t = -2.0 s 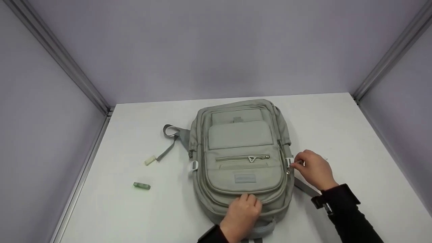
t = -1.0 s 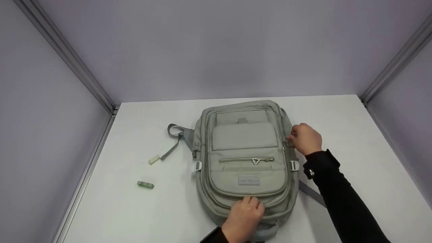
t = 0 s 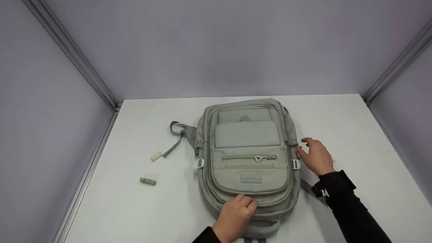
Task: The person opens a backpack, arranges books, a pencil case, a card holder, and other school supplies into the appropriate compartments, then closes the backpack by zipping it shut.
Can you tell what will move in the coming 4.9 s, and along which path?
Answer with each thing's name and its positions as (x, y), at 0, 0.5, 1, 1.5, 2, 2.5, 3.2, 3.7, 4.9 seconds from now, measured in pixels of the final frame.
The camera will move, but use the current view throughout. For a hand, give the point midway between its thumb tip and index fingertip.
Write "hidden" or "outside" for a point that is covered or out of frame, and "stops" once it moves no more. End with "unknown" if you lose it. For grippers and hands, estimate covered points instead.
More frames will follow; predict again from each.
left hand: (254, 203) (252, 203) (246, 203) (239, 191) (235, 187) (235, 186) (235, 186) (235, 187) (252, 205)
right hand: (299, 143) (287, 143) (286, 145) (292, 153) (293, 166) (292, 191) (264, 203) (243, 203) (282, 186)

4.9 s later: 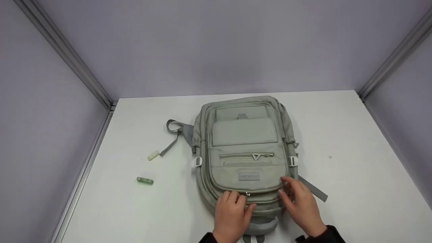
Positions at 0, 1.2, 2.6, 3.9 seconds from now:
left hand: (250, 202) (229, 202) (201, 141) (144, 179)
right hand: (280, 183) (267, 185) (267, 187) (281, 181)

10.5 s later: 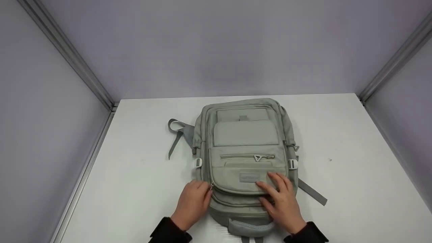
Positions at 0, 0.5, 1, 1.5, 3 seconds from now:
left hand: (212, 189) (242, 202) (257, 205) (235, 189) (245, 190)
right hand: (259, 189) (260, 188) (266, 188) (260, 199) (288, 191)

